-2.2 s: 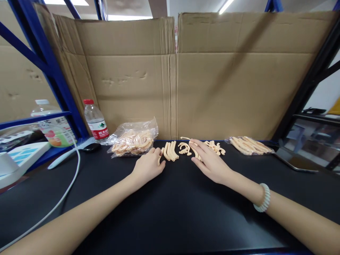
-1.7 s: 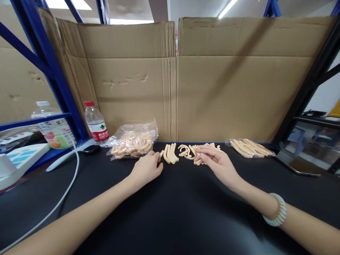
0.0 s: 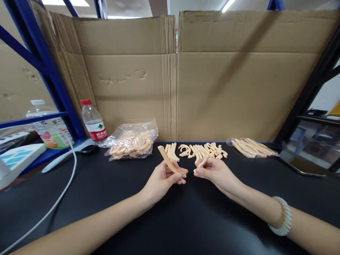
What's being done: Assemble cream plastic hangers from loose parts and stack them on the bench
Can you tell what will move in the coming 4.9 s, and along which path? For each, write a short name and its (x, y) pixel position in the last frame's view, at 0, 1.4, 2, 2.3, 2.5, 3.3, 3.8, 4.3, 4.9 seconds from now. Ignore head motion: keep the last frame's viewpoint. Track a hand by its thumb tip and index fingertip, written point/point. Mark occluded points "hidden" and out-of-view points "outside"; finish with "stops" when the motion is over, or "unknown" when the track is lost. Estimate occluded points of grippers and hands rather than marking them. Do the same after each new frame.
cream plastic hanger hook: (202, 162) (199, 168) (200, 168) (200, 168) (200, 168) (197, 159) (189, 159) stops
cream plastic hanger arm: (170, 164) (172, 177) (173, 175) (174, 179) (174, 181) (170, 168) (171, 166) (169, 164) (168, 164)
cream plastic hanger arm: (194, 151) (194, 151) (194, 151) (194, 151) (194, 151) (194, 151) (194, 151) (193, 150) (203, 151)
left hand: (187, 172)/(177, 168) (188, 180)/(184, 180) (191, 180)/(188, 181) (190, 181)/(188, 184) (191, 183)/(189, 185) (188, 178)/(177, 174) (192, 180)/(186, 176) (190, 176)/(186, 174) (190, 177)/(186, 175)
right hand: (195, 170)/(200, 169) (192, 178)/(192, 176) (194, 177)/(193, 178) (193, 179)/(193, 178) (192, 181)/(194, 179) (190, 173)/(188, 178) (199, 161)/(195, 159) (197, 163)/(195, 163) (208, 149)/(204, 150)

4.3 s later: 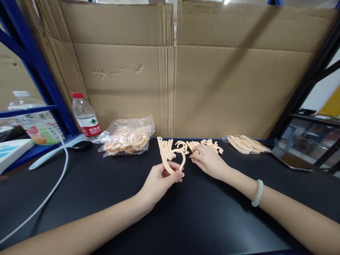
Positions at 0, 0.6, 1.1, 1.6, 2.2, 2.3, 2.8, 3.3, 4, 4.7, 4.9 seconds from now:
cream plastic hanger hook: (183, 154) (183, 154) (180, 153) (183, 155) (179, 166) (179, 166) (180, 165) (181, 155) (186, 157) (187, 155) (186, 154)
cream plastic hanger arm: (165, 160) (164, 160) (162, 160) (164, 160) (166, 165) (166, 165) (167, 164) (164, 161) (166, 172) (173, 173) (173, 171)
cream plastic hanger arm: (190, 146) (199, 147) (183, 144) (195, 149) (195, 160) (196, 161) (191, 165) (200, 158) (202, 172) (202, 170) (202, 168)
left hand: (186, 172)/(182, 170) (185, 172)/(182, 170) (185, 171)/(182, 170) (186, 174)/(183, 173) (188, 180)/(184, 179) (188, 180)/(183, 179) (186, 182)/(180, 179) (185, 171)/(177, 172) (162, 162)/(161, 158) (170, 171)/(172, 174) (168, 170)/(172, 173)
right hand: (193, 159)/(191, 159) (204, 145)/(200, 147) (193, 159)/(190, 159) (189, 170)/(188, 164) (185, 178)/(185, 174) (186, 180)/(186, 176) (182, 184)/(185, 179) (184, 172)/(190, 168) (205, 174)/(207, 171) (206, 172)/(208, 173) (206, 169)/(208, 170)

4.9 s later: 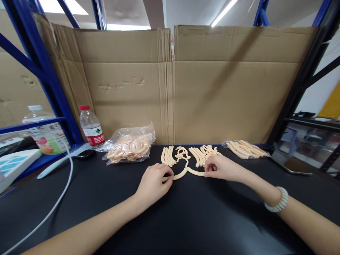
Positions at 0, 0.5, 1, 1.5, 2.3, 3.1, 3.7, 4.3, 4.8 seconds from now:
cream plastic hanger arm: (174, 178) (172, 170) stops
cream plastic hanger arm: (202, 174) (200, 169) stops
cream plastic hanger hook: hidden hidden hidden (183, 147) (183, 147) (183, 147) (182, 146) (189, 137) (198, 168)
cream plastic hanger arm: (163, 156) (163, 156) (163, 156) (163, 156) (163, 156) (163, 157) (170, 161) (169, 149) (173, 166)
left hand: (170, 176)/(173, 179) (166, 170)/(172, 170) (163, 168)/(172, 168) (158, 162)/(164, 161) (159, 162)/(169, 163) (160, 162)/(166, 165) (158, 164)/(166, 166) (164, 157)/(165, 150) (181, 174)/(180, 163)
right hand: (206, 175)/(208, 176) (203, 169)/(204, 172) (201, 168)/(203, 170) (208, 154)/(207, 159) (208, 154)/(208, 159) (198, 153)/(195, 154) (183, 151)/(185, 149) (190, 147)/(190, 146) (189, 176)/(188, 171)

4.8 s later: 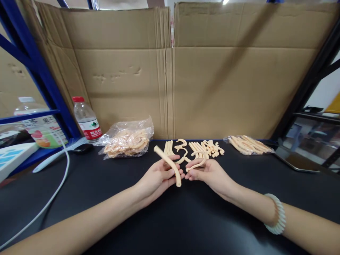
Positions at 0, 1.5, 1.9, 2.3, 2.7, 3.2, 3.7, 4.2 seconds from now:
cream plastic hanger hook: (198, 165) (194, 167) (195, 156) (191, 159) (187, 158) (183, 153) stops
cream plastic hanger arm: (171, 162) (171, 169) (169, 165) (171, 165) (167, 164) (163, 162) stops
cream plastic hanger arm: (194, 149) (194, 149) (194, 149) (194, 149) (194, 149) (192, 147) (197, 146) (180, 149)
left hand: (179, 171)/(179, 159) (182, 175)/(180, 174) (183, 172)/(176, 170) (184, 173)/(178, 169) (188, 176)/(179, 174) (185, 173)/(182, 169) stops
right hand: (188, 173)/(187, 168) (188, 176)/(190, 176) (189, 170)/(188, 174) (185, 177)/(185, 176) (195, 158)/(194, 158) (194, 159)/(192, 163) (205, 143)/(201, 141) (191, 166)/(189, 164)

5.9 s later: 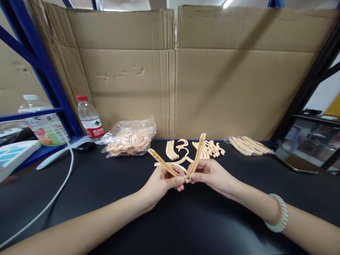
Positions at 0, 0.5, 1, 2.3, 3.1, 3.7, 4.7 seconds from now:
cream plastic hanger hook: (182, 167) (182, 168) (182, 168) (184, 140) (188, 152) (190, 153) (190, 154)
cream plastic hanger arm: (166, 166) (166, 166) (165, 166) (169, 160) (173, 166) stops
cream plastic hanger arm: (198, 156) (198, 157) (194, 159) (208, 153) (204, 167) stops
left hand: (190, 180)/(186, 178) (189, 181)/(186, 179) (190, 181)/(185, 180) (165, 153)/(160, 153) (167, 166)/(170, 168) (166, 166)/(171, 166) (165, 168)/(172, 167)
right hand: (190, 179)/(189, 175) (189, 179)/(189, 176) (187, 181)/(187, 177) (208, 154)/(211, 150) (212, 169)/(207, 169) (205, 171)/(203, 164) (210, 169)/(210, 168)

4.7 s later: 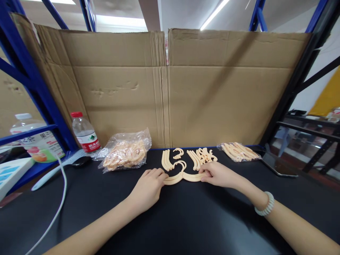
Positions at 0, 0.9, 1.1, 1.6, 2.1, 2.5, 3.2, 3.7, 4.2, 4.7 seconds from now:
cream plastic hanger hook: (181, 151) (181, 151) (181, 151) (181, 151) (178, 151) (179, 150) (193, 173) (194, 170) (193, 177) (191, 174)
cream plastic hanger arm: (163, 160) (163, 160) (163, 160) (163, 160) (163, 160) (161, 161) (171, 183) (166, 183) (166, 184) (167, 186)
left hand: (161, 182)/(168, 180) (163, 178)/(168, 170) (158, 169)/(161, 163) (160, 168)/(162, 160) (166, 156)/(164, 152) (165, 154)/(163, 150) (173, 177)/(172, 173) (165, 179)/(165, 180) (166, 181)/(167, 182) (168, 189)/(168, 186)
right hand: (203, 179)/(203, 178) (199, 173)/(196, 169) (200, 164)/(199, 162) (203, 155)/(202, 157) (179, 156)/(178, 152) (179, 153)/(179, 149) (194, 169)/(186, 172) (192, 176)/(193, 172) (187, 187)/(190, 184) (188, 188)/(187, 188)

